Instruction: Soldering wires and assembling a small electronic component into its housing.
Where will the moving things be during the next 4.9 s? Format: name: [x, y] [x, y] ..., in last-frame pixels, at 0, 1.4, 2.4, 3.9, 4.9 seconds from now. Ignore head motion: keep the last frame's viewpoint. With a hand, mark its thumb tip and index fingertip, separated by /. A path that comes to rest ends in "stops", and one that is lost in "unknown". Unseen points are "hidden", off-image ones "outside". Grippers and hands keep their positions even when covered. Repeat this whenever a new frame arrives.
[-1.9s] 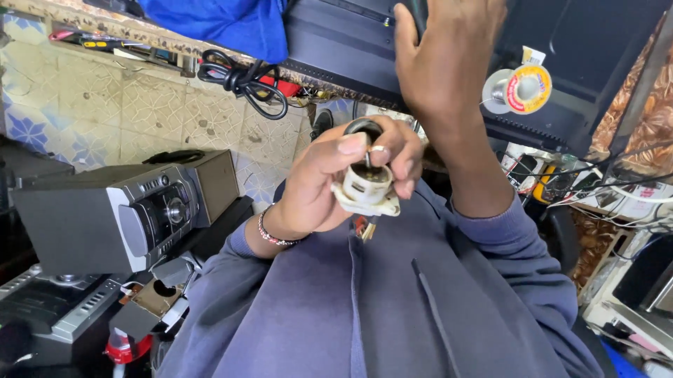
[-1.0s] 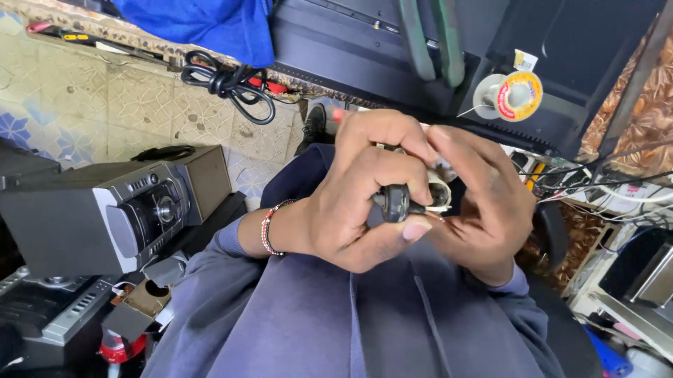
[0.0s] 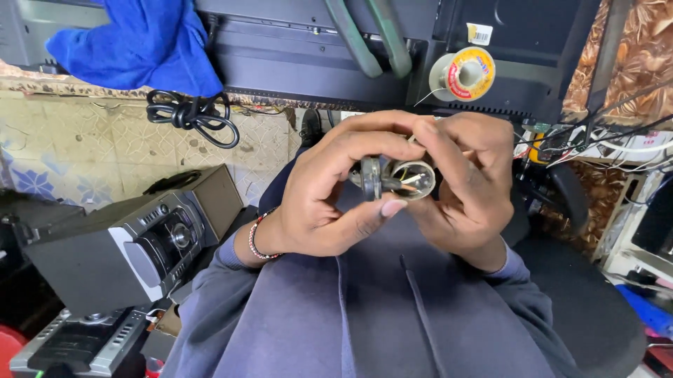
white round connector with black cap and wires: [410, 178] [422, 183] [229, 91] [86, 112] [42, 82]
left hand: [398, 200]/[412, 151] [403, 206]/[412, 169] [262, 124]/[211, 130] [104, 129]/[80, 110] [36, 85]/[22, 63]
right hand: [396, 195]/[425, 128] [417, 205]/[436, 146] [421, 182]/[406, 151] [347, 175]/[332, 150] outside/[126, 180]

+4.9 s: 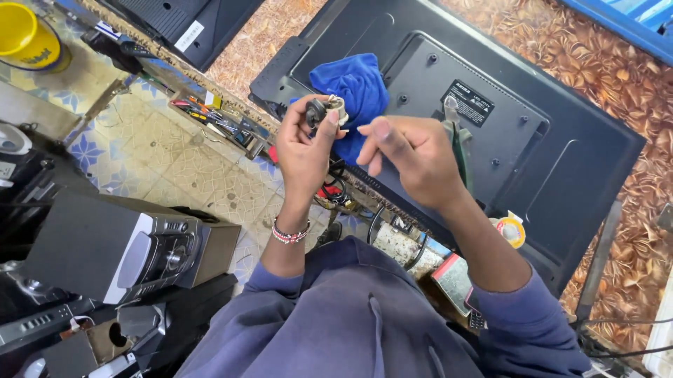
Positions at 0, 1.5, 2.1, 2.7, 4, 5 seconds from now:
white round connector with black cap and wires: [331, 111] [326, 38] [327, 37] [327, 39] [323, 36] [342, 52]
left hand: [334, 111]/[328, 101] [329, 41]/[324, 25] [329, 41]/[326, 25] [329, 42]/[327, 28] [324, 42]/[322, 27] [339, 61]/[342, 45]
right hand: [378, 127]/[358, 163] [447, 276]/[425, 270] [442, 270]/[422, 267] [440, 270]/[420, 266] [435, 270]/[416, 267] [493, 293]/[469, 278]

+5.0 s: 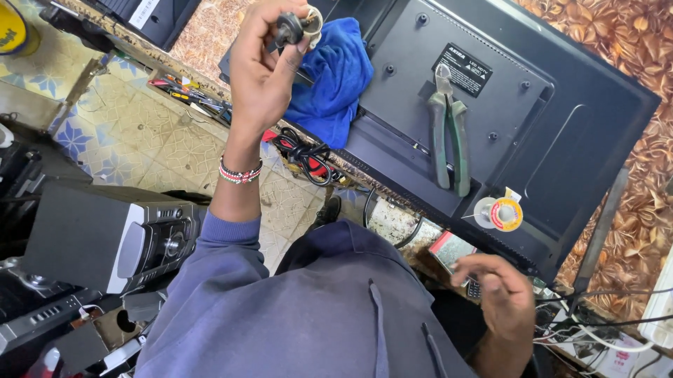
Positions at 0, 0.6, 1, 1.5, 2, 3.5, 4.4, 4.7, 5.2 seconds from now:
white round connector with black cap and wires: [305, 24] [423, 148] [476, 216] [482, 235] [475, 221] [482, 223] stops
soldering iron: hidden hidden hidden hidden hidden [554, 335] [559, 340] [556, 348] [557, 355]
left hand: [303, 35]/[304, 15] [413, 158]/[416, 145] [467, 218]/[472, 207] [477, 245]/[476, 229] [474, 242]/[485, 197] [478, 251]/[480, 216] stops
right hand: [488, 280]/[463, 263] [638, 309]/[616, 302] [653, 287]/[651, 279] unknown

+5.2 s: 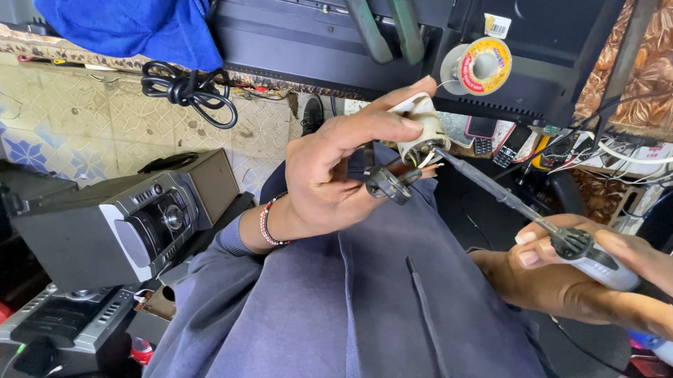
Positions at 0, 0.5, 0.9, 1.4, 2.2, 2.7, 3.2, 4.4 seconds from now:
white round connector with black cap and wires: [421, 135] [419, 131] [422, 135] [422, 137] [416, 132] [408, 139] [412, 142] [394, 114]
soldering iron: [565, 240] [563, 243] [566, 242] [566, 245] [561, 238] [567, 222] [591, 236] [481, 192]
left hand: [421, 174]/[409, 131] [423, 167]/[408, 127] [412, 171]/[407, 131] [421, 172]/[412, 135] [421, 170]/[408, 128] [412, 176]/[394, 135] [417, 180]/[400, 136] [399, 152]/[377, 107]
right hand: [612, 287]/outside [518, 244]/[667, 303] [658, 317]/[563, 255] [580, 268]/outside [544, 258]/[654, 281] [614, 248]/[607, 222] [602, 263]/[640, 239] [487, 214]/[505, 207]

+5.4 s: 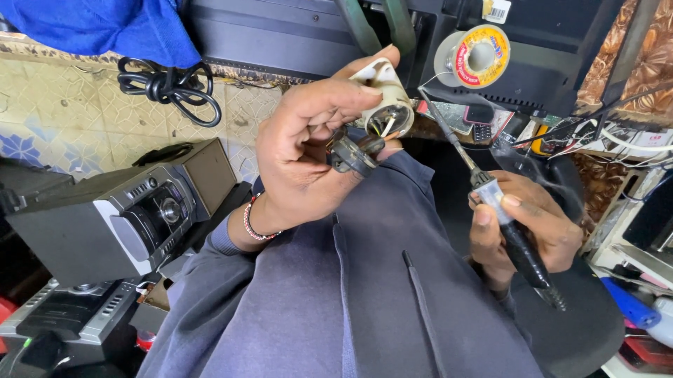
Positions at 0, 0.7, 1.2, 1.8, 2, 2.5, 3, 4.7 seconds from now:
white round connector with black cap and wires: [385, 109] [408, 143] [408, 143] [412, 140] [414, 138] [415, 140] [411, 129] [462, 161]
soldering iron: [482, 184] [613, 271] [557, 238] [556, 233] [558, 235] [556, 238] [536, 248] [550, 153]
left hand: [392, 150]/[364, 101] [397, 173]/[396, 144] [404, 165]/[394, 145] [412, 173]/[398, 140] [419, 180]/[397, 139] [418, 181]/[397, 142] [408, 169]/[398, 128] [450, 196]/[447, 148]
right hand: [486, 208]/[505, 200] [615, 308]/[601, 258] [556, 231]/[514, 226] [579, 227]/[524, 232] [573, 230]/[528, 230] [575, 230]/[528, 235] [573, 279]/[538, 237] [495, 197]/[495, 174]

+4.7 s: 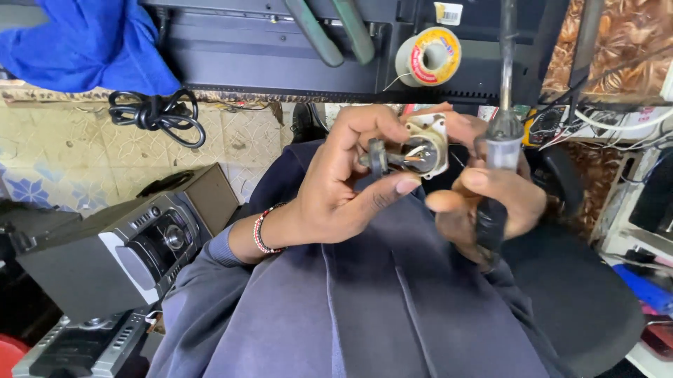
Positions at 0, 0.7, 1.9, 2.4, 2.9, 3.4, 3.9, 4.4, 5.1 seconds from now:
white round connector with black cap and wires: [422, 150] [436, 159] [433, 163] [437, 160] [436, 157] [425, 150] [424, 143] [432, 147] [422, 140]
soldering iron: [505, 134] [517, 147] [517, 132] [523, 123] [558, 97] [529, 88] [543, 84] [559, 92] [604, 140]
left hand: [409, 181]/[400, 137] [408, 167]/[403, 163] [402, 202]/[389, 181] [417, 213]/[395, 187] [421, 208]/[406, 180] [425, 199]/[388, 181] [416, 179]/[384, 170] [431, 193]/[396, 177] [417, 187]/[375, 176]
right hand: [463, 182]/[458, 160] [432, 169]/[473, 190] [453, 193]/[464, 148] [454, 182]/[478, 158] [462, 167]/[531, 145] [453, 163]/[518, 139] [452, 155]/[522, 140] [466, 158]/[532, 144] [549, 227]/[560, 174]

